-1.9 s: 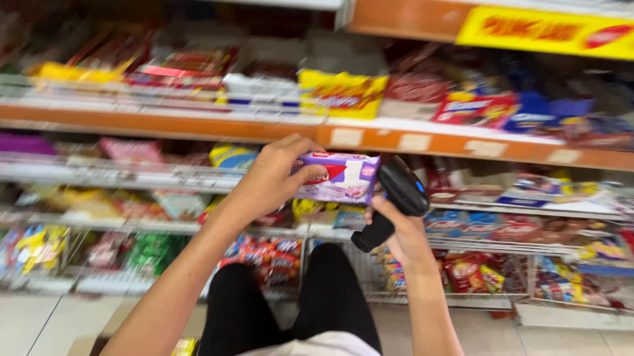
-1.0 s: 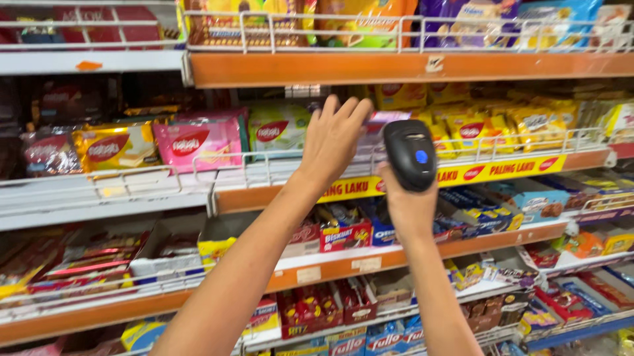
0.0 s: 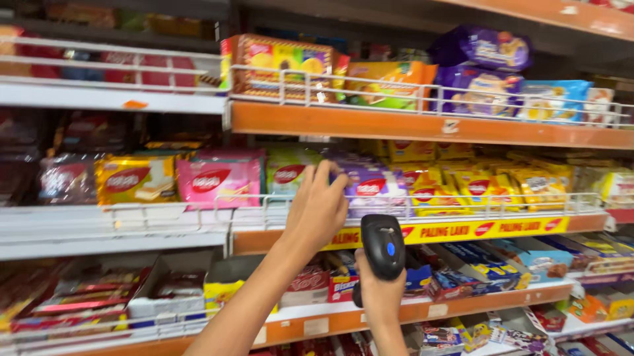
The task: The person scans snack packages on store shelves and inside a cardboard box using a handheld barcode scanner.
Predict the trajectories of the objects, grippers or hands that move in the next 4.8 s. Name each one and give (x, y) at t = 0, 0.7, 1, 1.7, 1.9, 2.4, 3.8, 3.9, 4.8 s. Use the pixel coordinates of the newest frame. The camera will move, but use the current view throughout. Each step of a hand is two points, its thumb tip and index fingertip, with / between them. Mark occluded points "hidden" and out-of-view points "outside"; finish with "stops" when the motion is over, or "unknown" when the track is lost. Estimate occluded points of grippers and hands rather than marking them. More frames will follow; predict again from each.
black handheld barcode scanner: (382, 245) outside outside outside outside outside outside outside (429, 299)
purple Nabati wafer pack: hidden hidden outside outside outside hidden outside outside (358, 229)
left hand: (341, 197)/(345, 185) outside outside outside outside outside outside outside (325, 249)/(323, 225)
right hand: (359, 252)/(362, 251) outside outside outside outside outside outside outside (395, 292)/(401, 290)

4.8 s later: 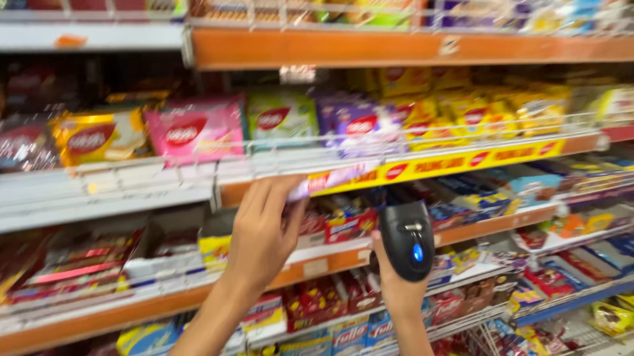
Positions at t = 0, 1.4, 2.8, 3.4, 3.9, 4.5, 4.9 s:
black handheld barcode scanner: (408, 240) (439, 161) (461, 158) (323, 266) outside outside outside
purple Nabati wafer pack: (333, 181) (365, 126) (365, 126) (365, 126) hidden hidden hidden
left hand: (301, 203)/(296, 180) (401, 121)/(407, 112) (406, 116)/(404, 106) (261, 247)/(259, 217) outside outside outside
right hand: (376, 237)/(383, 235) (433, 172)/(444, 146) (449, 167)/(467, 149) (321, 285)/(324, 256) outside outside outside

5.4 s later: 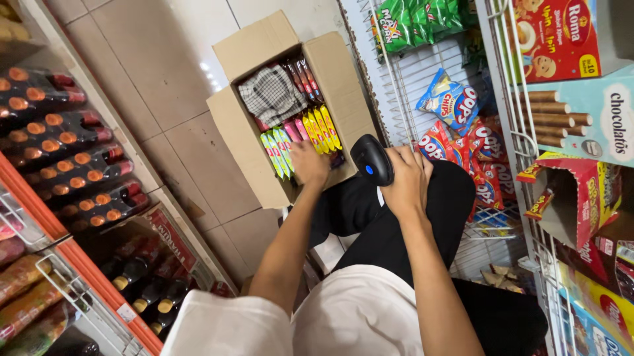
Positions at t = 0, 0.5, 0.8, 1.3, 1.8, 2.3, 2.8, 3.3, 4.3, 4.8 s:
black handheld barcode scanner: (371, 160) (367, 157) (369, 158) (381, 167) (523, 227) outside outside outside outside outside
pink Nabati wafer pack: (293, 134) (293, 134) (295, 136) (312, 154) (424, 188) (507, 273) (503, 238) (505, 240) (544, 276) (552, 280)
left hand: (324, 155)/(312, 144) (318, 166)/(317, 157) (314, 159)/(309, 155) (293, 155)/(296, 150) (381, 180)/(399, 171) (523, 253)/(533, 215) (505, 242)/(547, 237) (511, 245)/(544, 241) (570, 296)/(606, 288) (578, 309)/(602, 287)
right hand: (380, 170)/(382, 151) (378, 170)/(378, 150) (381, 170)/(381, 150) (384, 180)/(391, 160) (479, 225)/(497, 205) outside outside outside outside outside

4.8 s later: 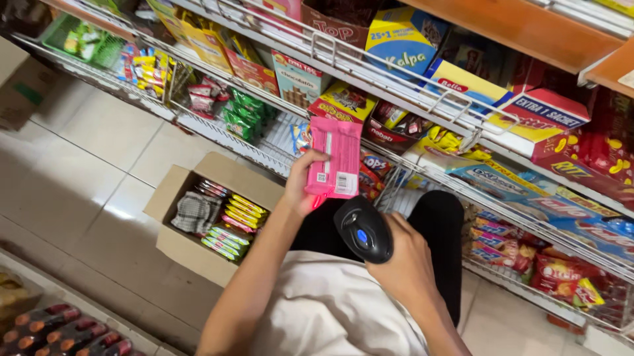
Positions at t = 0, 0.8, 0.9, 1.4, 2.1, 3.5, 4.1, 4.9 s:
black handheld barcode scanner: (364, 230) (385, 246) (383, 246) (386, 240) (385, 242) (391, 243) (393, 236) (409, 198)
pink Nabati wafer pack: (334, 157) (340, 177) (341, 177) (343, 174) (346, 173) (348, 174) (350, 175) (377, 171)
left hand: (322, 154)/(346, 138) (338, 220)/(333, 147) (339, 219)/(333, 145) (345, 215)/(341, 150) (345, 204)/(345, 153) (349, 211)/(345, 152) (348, 207)/(342, 149) (361, 200)/(362, 188)
right hand: (369, 242)/(370, 222) (391, 260)/(395, 239) (389, 261)/(394, 235) (398, 258)/(398, 232) (398, 263)/(400, 233) (399, 263)/(404, 237) (402, 255)/(406, 232) (378, 200)/(396, 186)

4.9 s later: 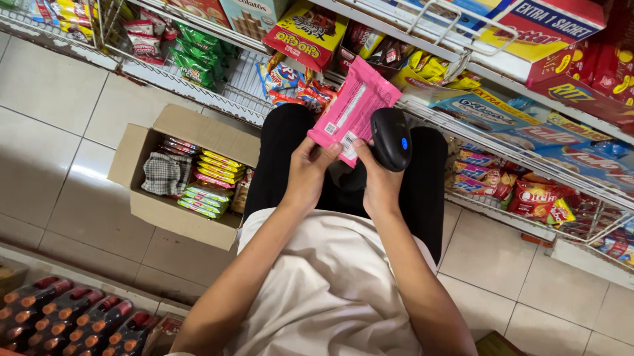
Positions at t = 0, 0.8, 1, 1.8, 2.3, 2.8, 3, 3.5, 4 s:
black handheld barcode scanner: (391, 138) (386, 144) (378, 166) (368, 190) (409, 156) (443, 159) (451, 160) outside hidden
pink Nabati wafer pack: (354, 111) (356, 110) (343, 103) (337, 104) (366, 117) (394, 162) (399, 176) (522, 70) hidden
left hand: (338, 146)/(338, 132) (334, 143)/(334, 129) (324, 139)/(325, 123) (320, 137)/(320, 127) (330, 164)/(336, 158) (388, 192)/(373, 145) (396, 161)/(399, 121) (459, 52)/(475, 8) unknown
right hand: (356, 145)/(376, 126) (358, 147)/(372, 140) (366, 177)/(382, 165) (359, 203)/(368, 189) (384, 162)/(381, 151) (408, 182)/(410, 161) (418, 193)/(419, 166) (582, 115)/outside unknown

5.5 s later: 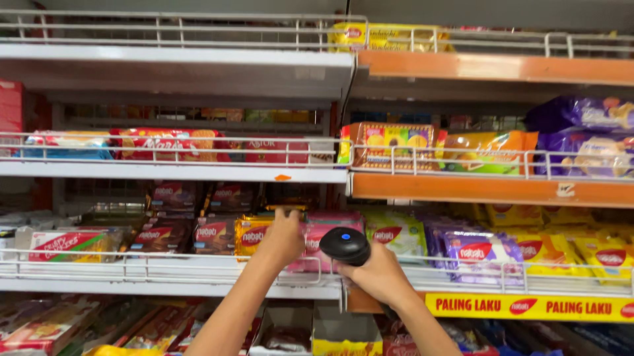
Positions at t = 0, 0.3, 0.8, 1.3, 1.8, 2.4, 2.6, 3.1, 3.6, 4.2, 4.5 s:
black handheld barcode scanner: (345, 245) (320, 348) outside outside outside outside outside outside outside outside outside
left hand: (302, 244)/(301, 219) (238, 318)/(242, 302) outside outside outside outside outside unknown
right hand: (340, 272)/(339, 268) outside/(321, 345) outside outside outside outside outside outside outside outside outside

